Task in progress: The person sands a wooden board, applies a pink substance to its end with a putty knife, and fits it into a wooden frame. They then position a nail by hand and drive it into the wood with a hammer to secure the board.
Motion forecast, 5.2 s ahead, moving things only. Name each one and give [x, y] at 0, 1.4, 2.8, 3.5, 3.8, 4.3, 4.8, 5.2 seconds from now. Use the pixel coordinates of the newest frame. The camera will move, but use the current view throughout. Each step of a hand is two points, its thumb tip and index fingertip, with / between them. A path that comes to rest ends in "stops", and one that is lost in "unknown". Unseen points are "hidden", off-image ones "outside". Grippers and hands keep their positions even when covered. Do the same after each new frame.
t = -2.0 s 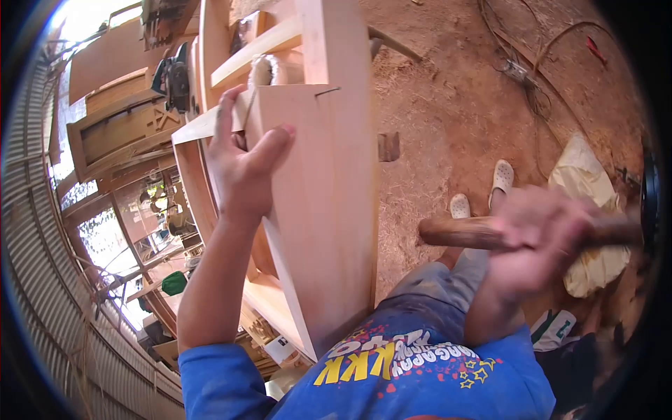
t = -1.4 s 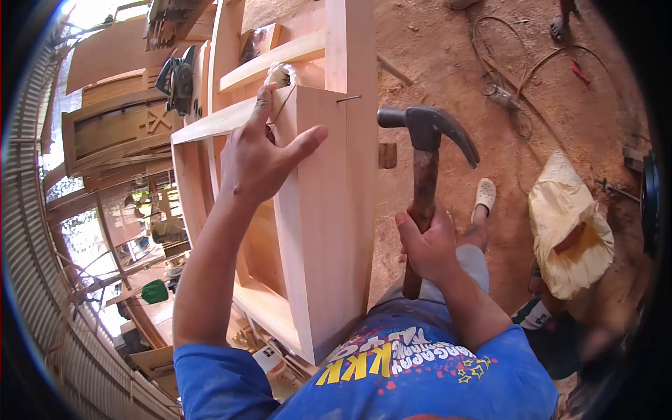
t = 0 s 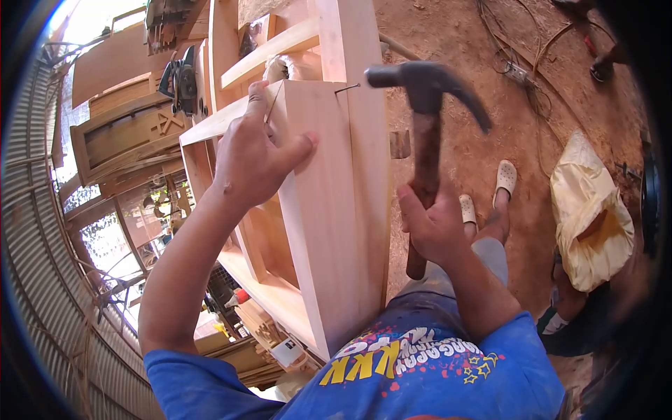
claw hammer with wooden handle: [426, 152] [430, 141] [520, 176] [506, 134] [485, 114] [502, 129] [536, 177] [508, 174]
mitered wooden board: [323, 215] [332, 207] [321, 206] [319, 126] [318, 131] [316, 205] [317, 192] [314, 196]
left hand: [311, 138]/[261, 94] [313, 130]/[281, 86] [309, 134]/[264, 88] [307, 140]/[256, 84] [308, 139]/[258, 86] [302, 107]/[279, 80] [297, 100]/[274, 81] [292, 100]/[269, 85]
right hand: [401, 191]/[408, 184] [411, 187]/[417, 181] [502, 197]/[507, 198] [502, 144]/[507, 141] [480, 121]/[485, 124] [449, 174]/[448, 176] [474, 178]/[463, 191] [456, 180]/[445, 189]

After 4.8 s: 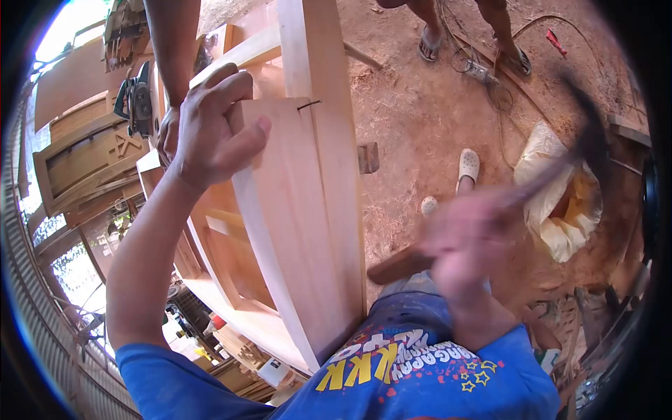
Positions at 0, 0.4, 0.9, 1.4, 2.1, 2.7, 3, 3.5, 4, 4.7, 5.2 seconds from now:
claw hammer with wooden handle: [525, 194] [494, 191] [390, 165] [527, 195] [499, 170] [367, 169] [350, 175] [416, 149] [419, 158] [358, 172] [367, 179]
mitered wooden board: [291, 226] [288, 230] [292, 228] [289, 229] [287, 220] [286, 224] [285, 229] [286, 215] [287, 213] [278, 177] [260, 130]
left hand: [261, 124]/[233, 103] [255, 124]/[229, 108] [256, 119]/[230, 103] [255, 129]/[234, 112] [258, 131]/[232, 110] [252, 124]/[226, 106] [251, 130]/[229, 111] [252, 130]/[232, 111] [252, 130]/[232, 111] [246, 137]/[226, 113] [252, 127]/[234, 107]
right hand: [462, 200]/[449, 212] [441, 202]/[429, 210] [375, 200]/[372, 203] [486, 193]/[473, 205] [405, 208]/[403, 212] [360, 212]/[357, 212] [333, 217]/[345, 192] [366, 207]/[370, 199] [362, 202]/[368, 195] [346, 213]/[347, 200] [333, 200]/[349, 209]

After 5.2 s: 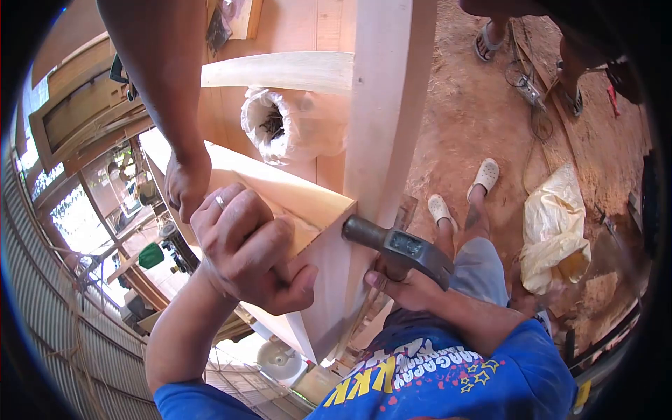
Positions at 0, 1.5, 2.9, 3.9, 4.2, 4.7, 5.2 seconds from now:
claw hammer with wooden handle: [401, 257] [395, 272] [485, 353] [401, 332] [398, 332] [390, 334] [391, 331]
mitered wooden board: [320, 283] [315, 280] [375, 275] [376, 283] [376, 294] [382, 307] [391, 328]
left hand: [308, 264]/[280, 226] [299, 257]/[269, 245] [307, 321]/[324, 299] [334, 354]/[360, 337] [325, 357]/[343, 343] [324, 365]/[339, 351] [317, 371]/[341, 352]
right hand: [366, 275]/[377, 280] [365, 295]/[377, 302] [468, 347]/[469, 359] [378, 331]/[374, 309] [375, 332]/[374, 308] [367, 329]/[373, 308] [389, 324]/[388, 304]

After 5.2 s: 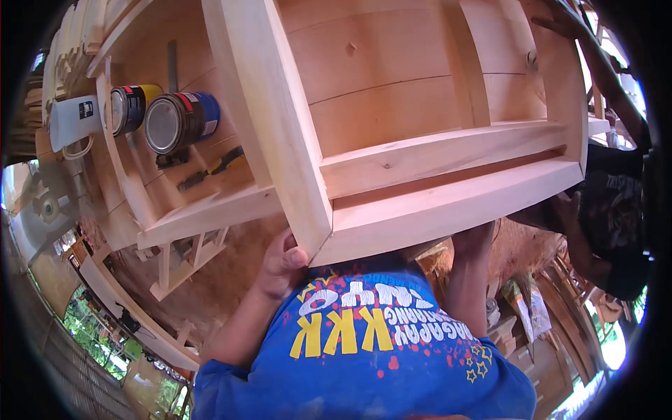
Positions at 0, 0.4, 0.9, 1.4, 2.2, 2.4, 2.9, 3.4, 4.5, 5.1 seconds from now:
claw hammer with wooden handle: [464, 211] [463, 209] [462, 207] [510, 186] [472, 230] [471, 260] [385, 329] [372, 340] [470, 259] [535, 177]
mitered wooden board: [452, 210] [453, 210] [464, 175] [476, 151] [460, 133] [460, 133] [460, 133] [460, 133] [460, 110] [466, 100]
left hand: [302, 255]/[325, 226] [297, 255]/[323, 225] [339, 267]/[317, 221] [357, 245]/[343, 250] [376, 277]/[356, 279] [434, 300]/[421, 271] [372, 329]/[367, 317] [321, 324]/[325, 320] [554, 179]/[563, 115] [550, 159]/[554, 135]
right hand: [489, 199]/[474, 182] [490, 198]/[477, 181] [488, 179]/[482, 175] [511, 170]/[497, 168] [467, 219]/[466, 220] [441, 265]/[448, 262] [345, 317]/[349, 321] [345, 331]/[347, 328] [481, 249]/[470, 251] [548, 172]/[536, 166]

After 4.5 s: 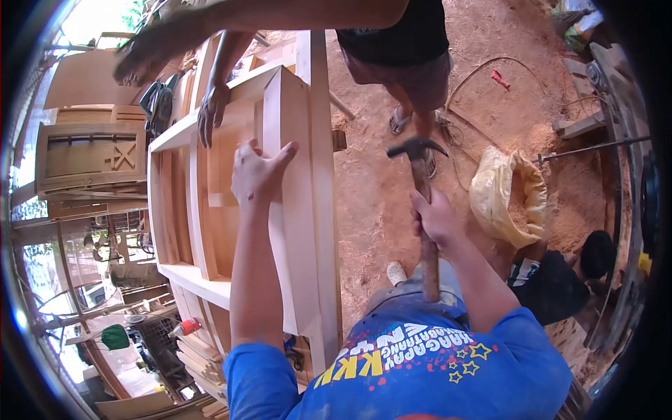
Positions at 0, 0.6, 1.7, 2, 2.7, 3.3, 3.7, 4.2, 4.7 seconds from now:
claw hammer with wooden handle: [424, 205] [329, 134] [353, 114] [340, 122] [336, 128] [408, 179] [448, 236] [401, 344] [353, 350]
mitered wooden board: [294, 205] [288, 198] [285, 195] [285, 195] [283, 196] [297, 177] [307, 212] stops
left hand: [295, 148]/[251, 146] [291, 144]/[269, 150] [289, 139]/[269, 150] [289, 139]/[269, 150] [289, 139]/[267, 148] [279, 127]/[262, 138] [233, 205]/[231, 190] [255, 308]/[256, 299] [254, 292]/[254, 277]
right hand: [411, 193]/[416, 203] [316, 124]/[320, 134] [339, 103]/[341, 113] [328, 117]/[328, 127] [322, 129]/[322, 128] [401, 187]/[404, 180] [439, 244]/[445, 241] [390, 348]/[398, 344] [343, 352]/[348, 346]

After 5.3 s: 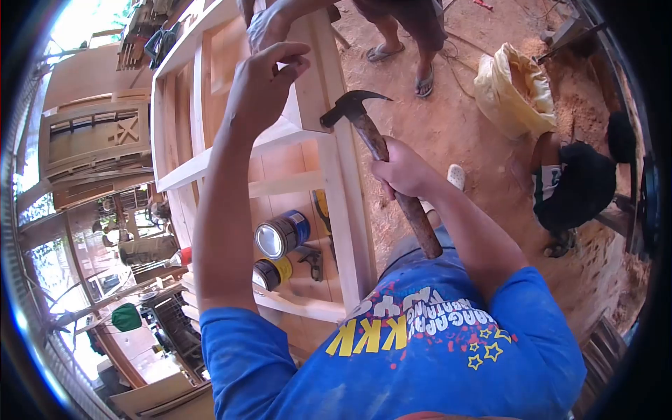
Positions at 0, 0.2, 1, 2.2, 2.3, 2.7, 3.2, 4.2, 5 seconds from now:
claw hammer with wooden handle: [386, 160] [407, 173] [430, 164] [428, 168] [426, 162] [415, 163] [454, 175] [232, 145] [243, 191]
small metal nail: hidden hidden [338, 107] [340, 110] [339, 109] [340, 107] [330, 134] [309, 191] [321, 159]
left hand: [300, 63]/[301, 53] [311, 67]/[313, 61] [339, 114]/[334, 110] [337, 114]/[330, 112] [337, 115]/[331, 113] [339, 113]/[334, 111] [270, 68]/[280, 64] [305, 203]/[305, 191] [313, 166]/[322, 153]
right hand: [370, 166]/[374, 161] [392, 177]/[393, 168] [417, 182]/[420, 184] [417, 182]/[421, 185] [415, 176]/[418, 181] [405, 171]/[407, 179] [441, 189]/[451, 185] [249, 143]/[239, 132] [241, 175]/[236, 188]

